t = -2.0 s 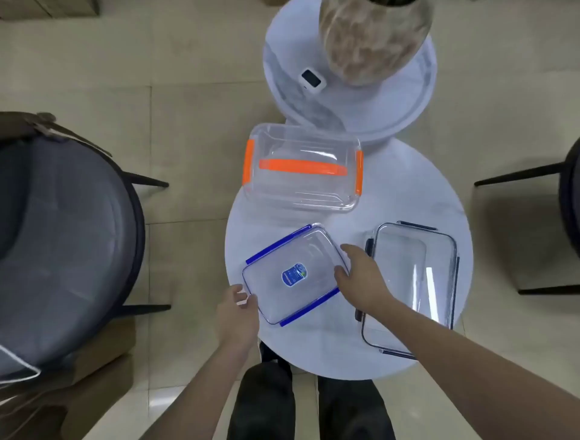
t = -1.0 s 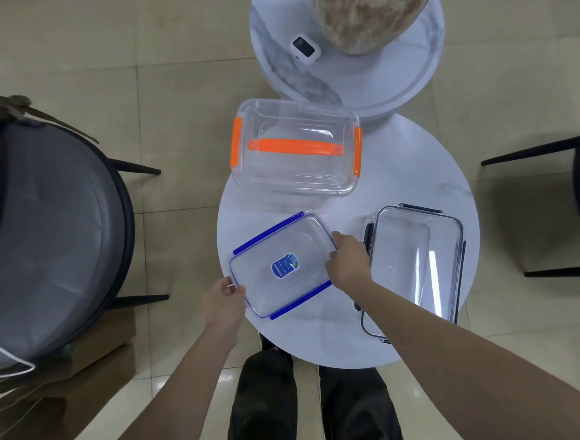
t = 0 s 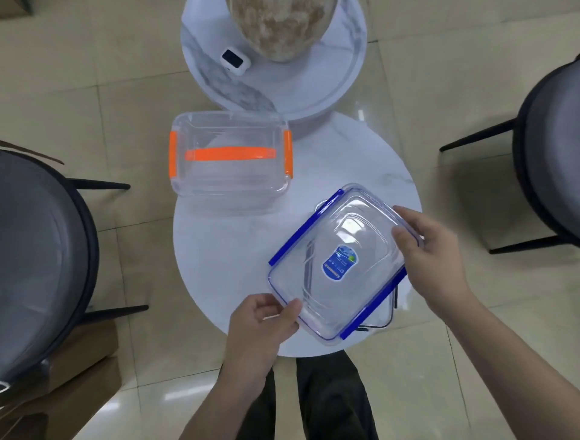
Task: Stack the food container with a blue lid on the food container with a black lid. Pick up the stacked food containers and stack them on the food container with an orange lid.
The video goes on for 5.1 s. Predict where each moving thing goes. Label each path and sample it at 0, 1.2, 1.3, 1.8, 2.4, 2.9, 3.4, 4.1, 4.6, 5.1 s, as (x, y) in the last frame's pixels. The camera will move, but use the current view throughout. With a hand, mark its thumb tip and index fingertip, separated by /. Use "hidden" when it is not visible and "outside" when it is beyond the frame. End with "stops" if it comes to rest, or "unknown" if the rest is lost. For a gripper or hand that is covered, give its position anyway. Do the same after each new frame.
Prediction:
clear food container with blue lid: (343, 263) (367, 266) (366, 267) (367, 266) (367, 266) (367, 268) (365, 268) (363, 271) (359, 278) (303, 203)
clear food container with black lid: (353, 265) (353, 265) (353, 265) (353, 265) (353, 265) (353, 265) (353, 265) (353, 265) (347, 270) (291, 208)
left hand: (301, 299)/(285, 298) (355, 308)/(344, 310) (354, 308)/(341, 308) (353, 307)/(335, 303) (352, 307)/(333, 302) (340, 304)/(316, 303) (347, 310)/(324, 314) (354, 319)/(338, 314) (319, 301)/(294, 283) (226, 219)/(217, 198)
right hand: (399, 226)/(388, 207) (385, 214)/(373, 201) (385, 214)/(373, 202) (386, 213)/(395, 202) (388, 214)/(397, 201) (393, 227)/(397, 212) (374, 217)/(378, 188) (348, 225)/(348, 202) (380, 227)/(381, 209) (354, 139)/(355, 137)

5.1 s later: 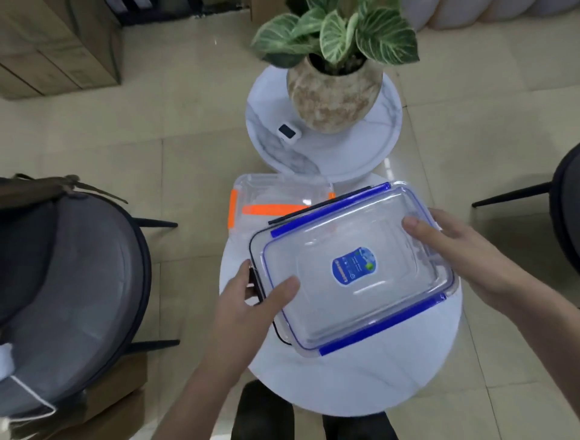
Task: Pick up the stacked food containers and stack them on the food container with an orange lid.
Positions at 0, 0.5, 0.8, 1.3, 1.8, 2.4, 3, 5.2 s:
clear food container with blue lid: (354, 267) (280, 173) (275, 170) (280, 169) (279, 170) (314, 188) (426, 188) (449, 158)
clear food container with black lid: (343, 269) (276, 190) (272, 187) (277, 187) (277, 189) (308, 204) (411, 203) (431, 180)
clear food container with orange handle and clips: (281, 208) (281, 208) (281, 208) (281, 208) (280, 208) (308, 222) (391, 222) (410, 197)
left hand: (296, 281)/(280, 257) (226, 152)/(229, 177) (222, 153)/(230, 173) (188, 139)/(227, 172) (224, 161)/(240, 168) (259, 191)/(263, 199) (367, 164)/(364, 181) (396, 142)/(386, 157)
right hand: (405, 223)/(399, 210) (323, 154)/(315, 181) (313, 154)/(313, 176) (343, 156)/(326, 184) (332, 178)/(307, 182) (357, 198)/(339, 198) (457, 218)/(449, 212) (488, 195)/(464, 199)

